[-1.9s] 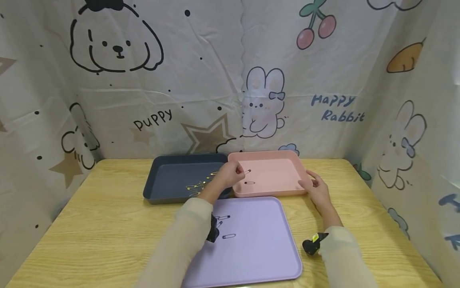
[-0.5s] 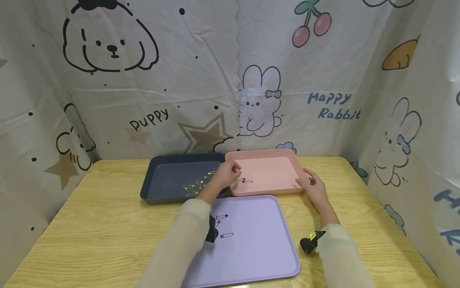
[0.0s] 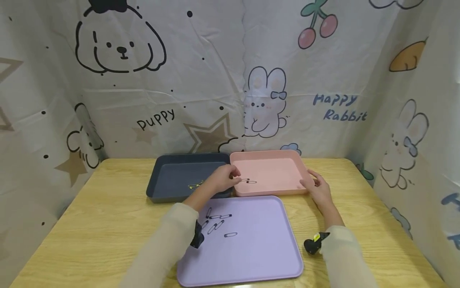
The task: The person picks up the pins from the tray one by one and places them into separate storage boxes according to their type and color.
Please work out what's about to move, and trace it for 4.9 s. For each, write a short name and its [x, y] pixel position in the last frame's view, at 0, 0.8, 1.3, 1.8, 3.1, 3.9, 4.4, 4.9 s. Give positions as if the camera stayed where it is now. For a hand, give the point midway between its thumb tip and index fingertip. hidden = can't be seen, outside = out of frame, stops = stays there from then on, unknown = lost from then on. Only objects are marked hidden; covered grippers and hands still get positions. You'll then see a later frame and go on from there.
black safety pin: [204, 225] [204, 225] [204, 225] [204, 225] [213, 203] [237, 175] [241, 169] [243, 168]
left hand: [239, 177] [218, 196] [210, 214] [199, 225] [207, 203] [230, 177] [234, 172] [236, 171]

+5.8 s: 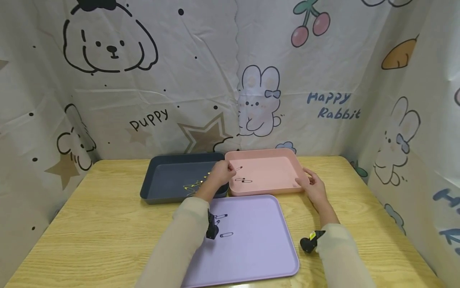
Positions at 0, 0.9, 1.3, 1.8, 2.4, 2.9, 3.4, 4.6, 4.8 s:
black safety pin: [238, 169] [231, 181] stops
left hand: [232, 172] [226, 170] [223, 176] [216, 189] [205, 210] [201, 228] [203, 231] [201, 229] [201, 226]

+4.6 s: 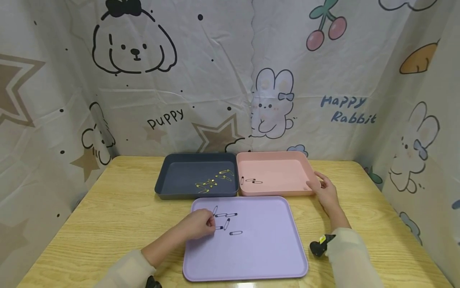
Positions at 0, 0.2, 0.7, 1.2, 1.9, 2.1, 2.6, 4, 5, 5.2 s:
black safety pin: [218, 228] [217, 225] [231, 202] [255, 186] [270, 180] [269, 180] [268, 181] [261, 187] stops
left hand: [212, 226] [212, 223] [225, 201] [248, 186] [264, 182] [263, 182] [262, 183] [258, 178] [237, 191] [231, 194]

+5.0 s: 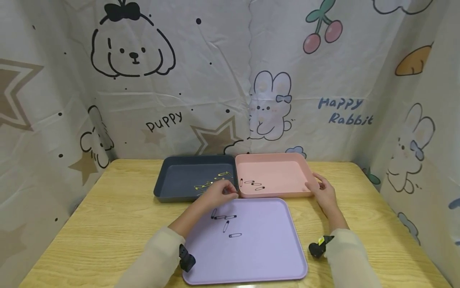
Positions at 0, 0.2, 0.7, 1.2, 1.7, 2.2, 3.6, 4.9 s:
black safety pin: [214, 214] [214, 214] [214, 214] [214, 212] [215, 212] [216, 216] [240, 179] [276, 174]
left hand: [236, 193] [230, 196] [218, 205] [213, 213] [211, 213] [209, 215] [233, 180] [267, 176]

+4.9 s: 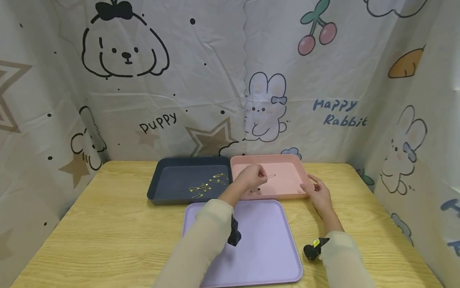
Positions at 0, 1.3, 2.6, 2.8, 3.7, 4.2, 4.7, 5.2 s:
black safety pin: [271, 176] [276, 180] [267, 188] stops
left hand: [262, 178] [267, 182] [256, 184] [253, 186] [238, 206] [229, 225] [223, 236] [223, 236]

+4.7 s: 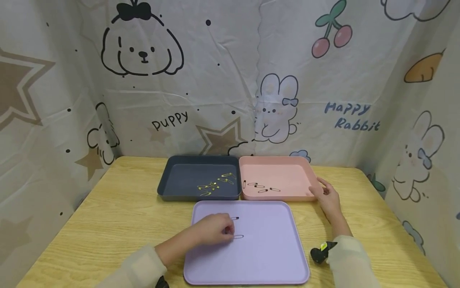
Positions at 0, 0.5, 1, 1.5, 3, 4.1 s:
black safety pin: [238, 236] [238, 238] [243, 226] [251, 203] [279, 179] [276, 178]
left hand: [231, 234] [230, 234] [235, 223] [242, 202] [271, 180] [268, 178]

